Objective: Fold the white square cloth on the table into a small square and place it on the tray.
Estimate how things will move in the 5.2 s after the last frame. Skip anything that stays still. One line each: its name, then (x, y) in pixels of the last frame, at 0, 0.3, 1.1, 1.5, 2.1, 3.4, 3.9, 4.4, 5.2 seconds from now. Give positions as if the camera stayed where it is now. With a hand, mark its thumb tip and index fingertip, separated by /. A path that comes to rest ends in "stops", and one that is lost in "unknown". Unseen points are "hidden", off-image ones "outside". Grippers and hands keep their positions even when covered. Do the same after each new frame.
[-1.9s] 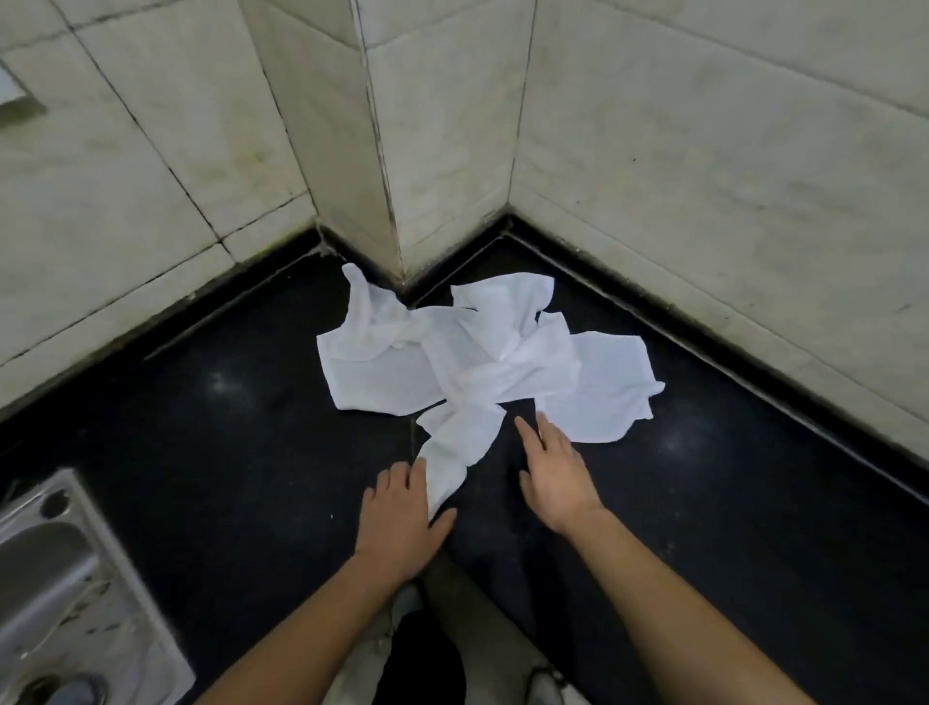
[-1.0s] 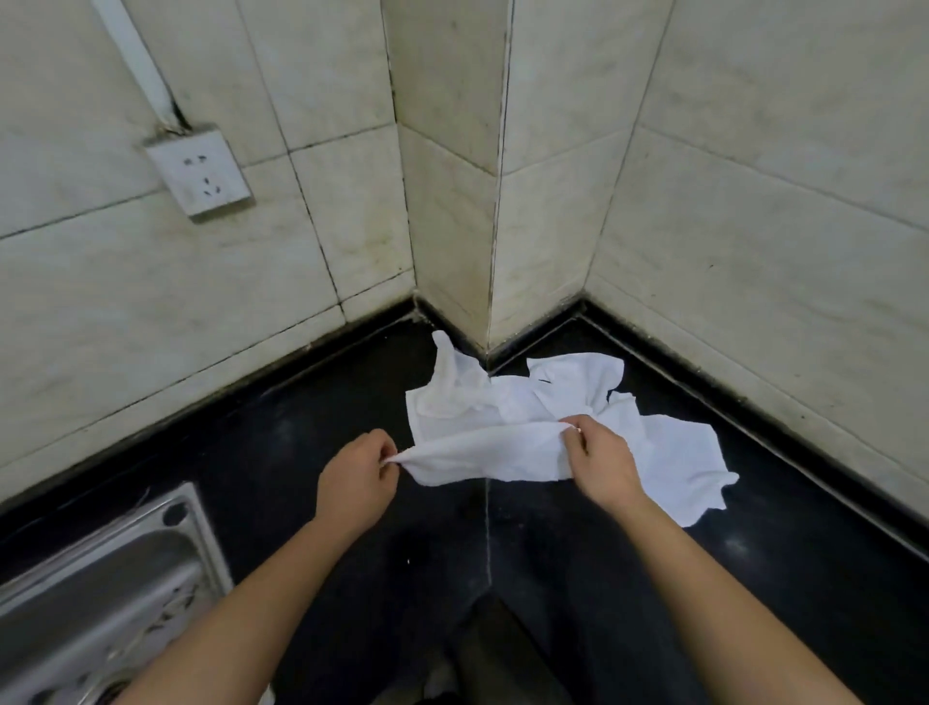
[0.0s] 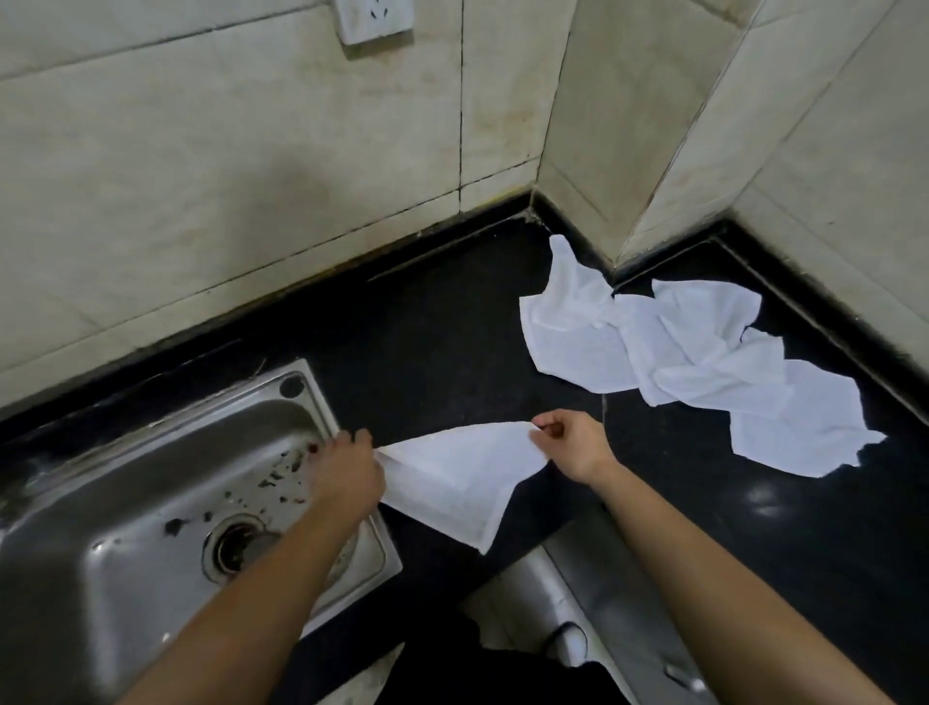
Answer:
white square cloth: (462, 475) (462, 468) (422, 281) (440, 381) (446, 427) (458, 400) (441, 410) (451, 404) (449, 410)
left hand: (370, 456)/(364, 443) (455, 493)/(455, 467) (345, 263)/(338, 260) (386, 466)/(392, 455) (388, 464)/(382, 458) (396, 428)/(383, 407) (395, 434)/(380, 406) (438, 392)/(415, 366) (424, 422)/(407, 392)
right hand: (532, 431)/(533, 426) (534, 440)/(531, 423) (498, 254)/(497, 258) (522, 408)/(513, 408) (512, 420)/(508, 411) (418, 398)/(420, 368) (489, 362)/(492, 343) (487, 364)/(487, 345) (487, 387)/(503, 385)

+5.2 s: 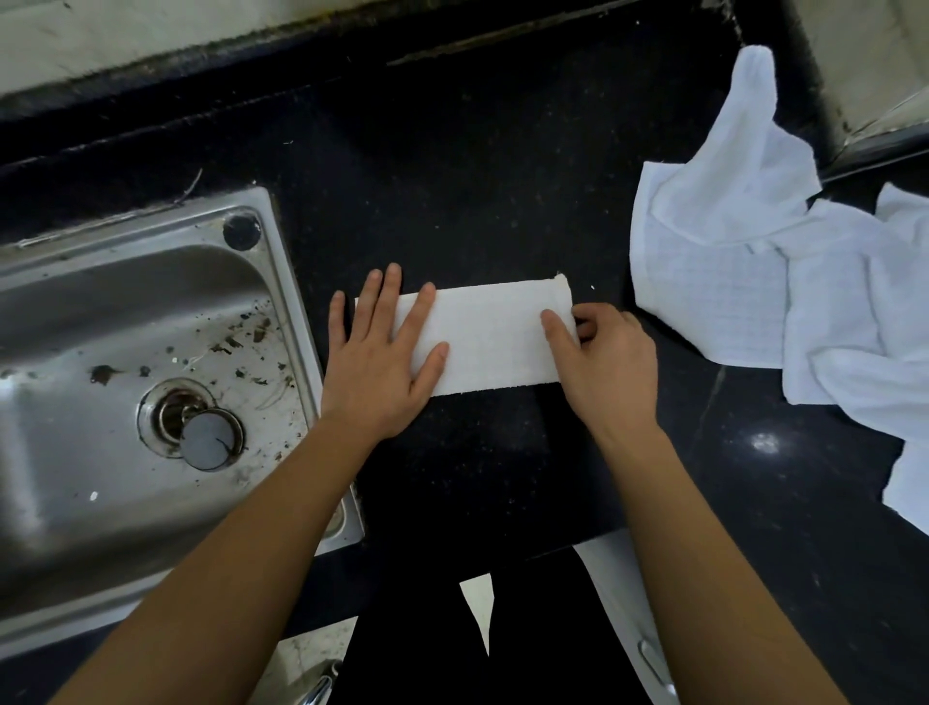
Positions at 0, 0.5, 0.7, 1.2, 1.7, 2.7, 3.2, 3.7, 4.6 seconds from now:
white square cloth: (479, 337) (477, 337) (477, 336) (397, 326) (399, 345) (416, 345) (467, 306) (633, 442) outside
left hand: (437, 343)/(420, 285) (436, 342)/(420, 286) (438, 344)/(420, 286) (316, 343)/(306, 295) (330, 329)/(317, 279) (387, 358)/(372, 295) (365, 272)/(338, 243) (608, 388)/(625, 388) outside
right hand: (549, 316)/(573, 312) (547, 316)/(581, 345) (553, 309)/(579, 308) (390, 316)/(400, 292) (428, 317)/(427, 304) (444, 324)/(461, 328) (470, 294)/(487, 275) (705, 482)/(696, 422) unknown

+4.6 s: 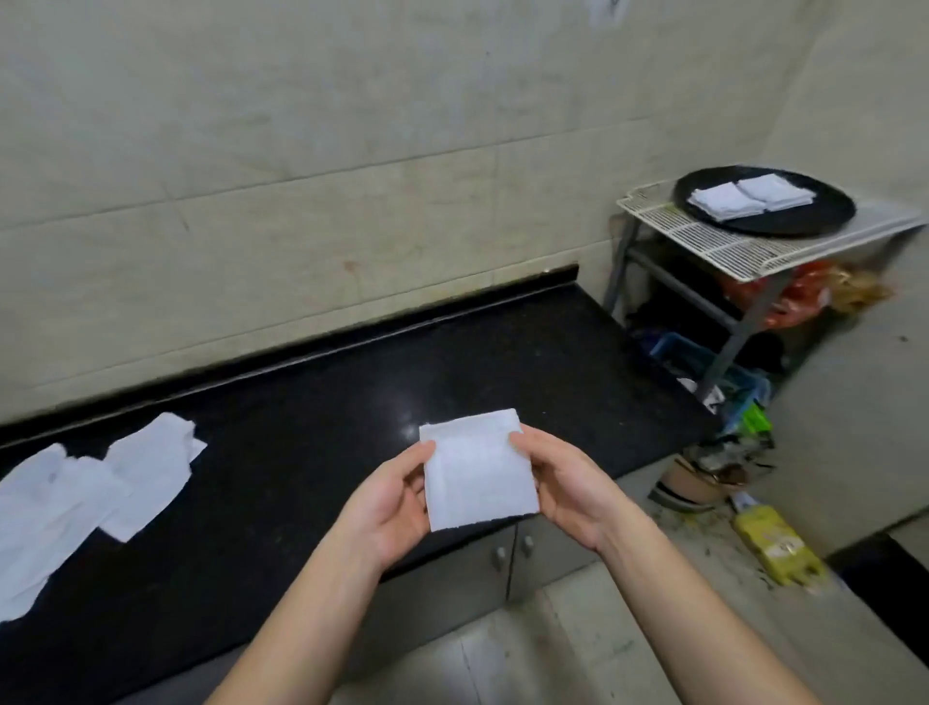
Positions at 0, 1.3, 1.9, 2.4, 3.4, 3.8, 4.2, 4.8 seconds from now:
white square cloth: (478, 470) (866, 235) (839, 183) (749, 179) (752, 185) (752, 185) (752, 185) hidden
left hand: (435, 447)/(451, 450) (821, 233)/(820, 234) (795, 184)/(779, 189) (716, 190)/(710, 184) (715, 161)/(693, 162) (770, 195)/(727, 175) (762, 297)/(689, 281) outside
right hand: (511, 438)/(491, 433) (892, 229)/(882, 221) (846, 178)/(834, 172) (760, 181)/(744, 173) (802, 147)/(786, 142) (818, 163)/(804, 135) (757, 260)/(729, 213) (441, 607)/(373, 536)

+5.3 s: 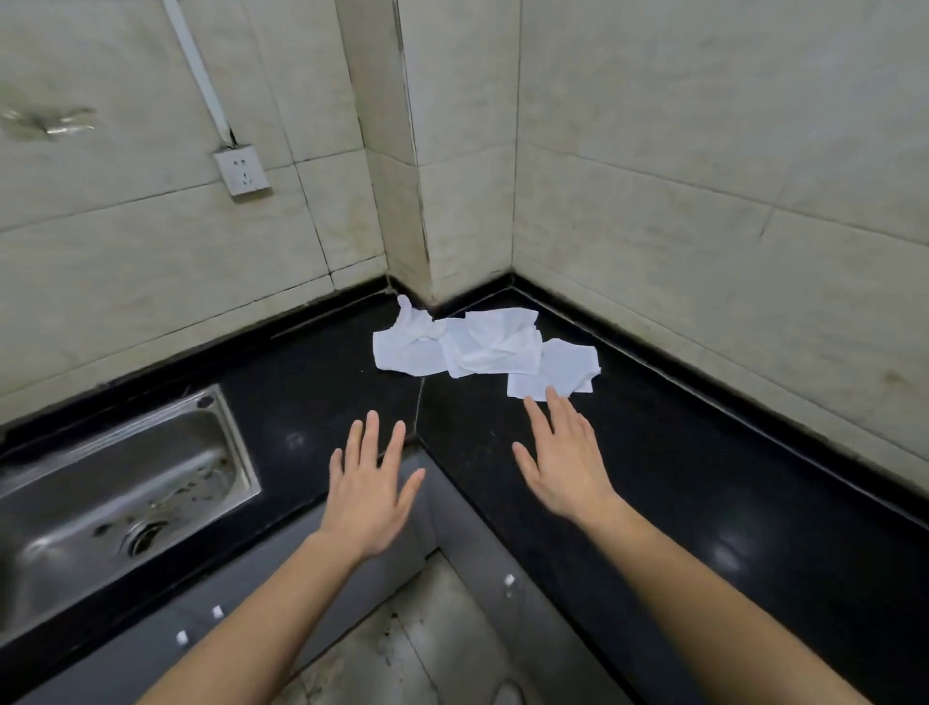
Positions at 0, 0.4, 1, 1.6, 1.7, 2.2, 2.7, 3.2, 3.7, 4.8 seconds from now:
white square cloth: (411, 355) (411, 355) (411, 355) (384, 359) (381, 352) (386, 344) (357, 332) (311, 309) (330, 428) (325, 422)
left hand: (419, 467)/(396, 418) (398, 399)/(382, 368) (380, 368)/(389, 344) (364, 380)/(364, 365) (374, 370)/(370, 352) (349, 317)/(351, 321) (317, 329)/(322, 329) (253, 299)/(261, 291) (300, 477)/(304, 467) (273, 426)/(268, 432)
right hand: (517, 444)/(534, 400) (478, 390)/(483, 355) (430, 365)/(432, 345) (399, 353)/(400, 357) (393, 341)/(394, 344) (411, 316)/(410, 312) (387, 305)/(389, 310) (335, 278)/(335, 280) (385, 430)/(380, 435) (350, 378)/(353, 375)

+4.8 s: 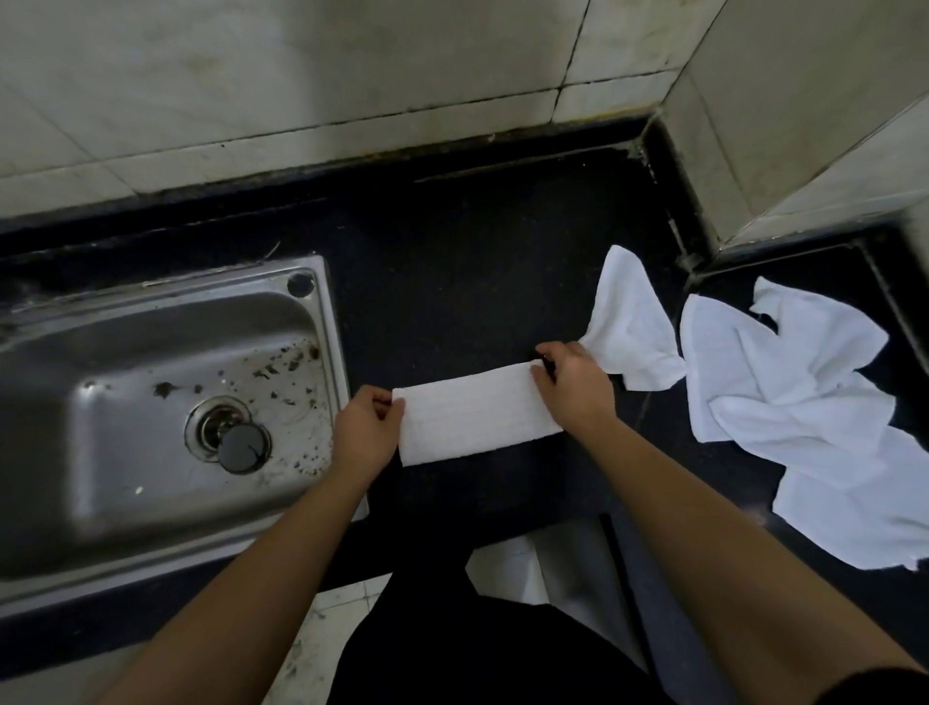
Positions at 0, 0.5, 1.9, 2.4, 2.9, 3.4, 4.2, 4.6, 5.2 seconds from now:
white square cloth: (475, 413) (468, 413) (444, 420) (427, 421) (429, 425) (430, 422) (509, 382) (680, 468) outside
left hand: (399, 399)/(390, 401) (435, 433)/(420, 386) (368, 410)/(375, 404) (368, 409)/(372, 402) (418, 454)/(400, 380) (412, 455)/(393, 391) (464, 374)/(443, 342) (658, 448)/(668, 430) outside
right hand: (538, 364)/(541, 348) (496, 429)/(506, 372) (475, 412)/(474, 385) (435, 447)/(430, 418) (453, 453)/(451, 382) (453, 407)/(488, 373) (523, 371)/(527, 367) (721, 483)/(712, 465) outside

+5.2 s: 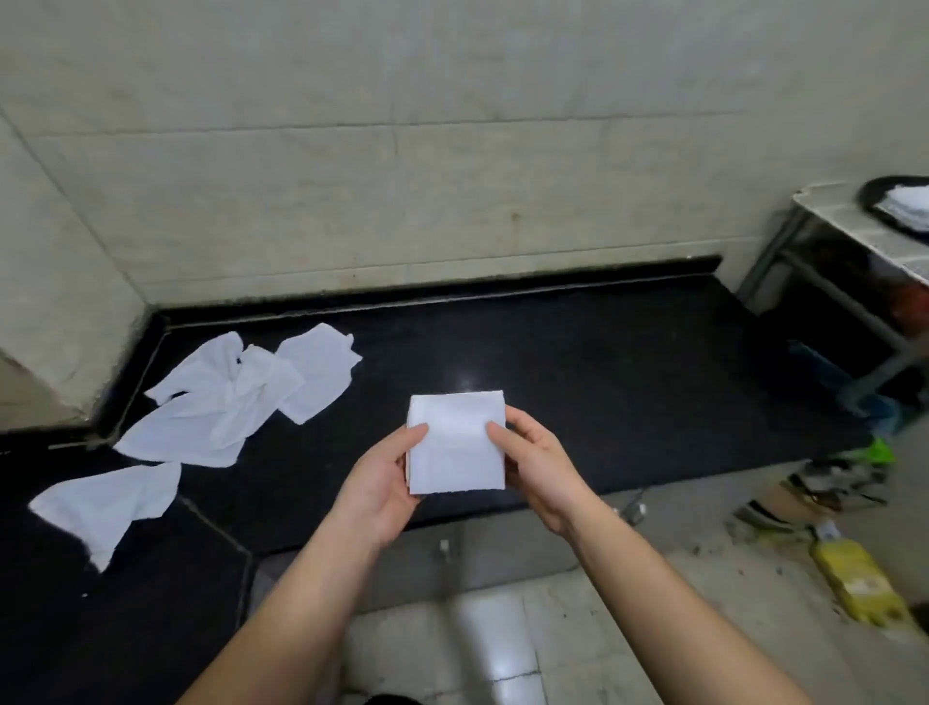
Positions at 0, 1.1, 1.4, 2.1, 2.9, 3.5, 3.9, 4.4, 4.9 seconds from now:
white square cloth: (456, 442) outside outside outside outside outside outside outside hidden
left hand: (425, 432)/(441, 425) outside outside outside outside outside outside (888, 193)/(846, 173) (752, 272)/(689, 251)
right hand: (489, 429)/(479, 417) outside outside outside outside outside outside (916, 181)/(900, 159) (774, 239)/(751, 200)

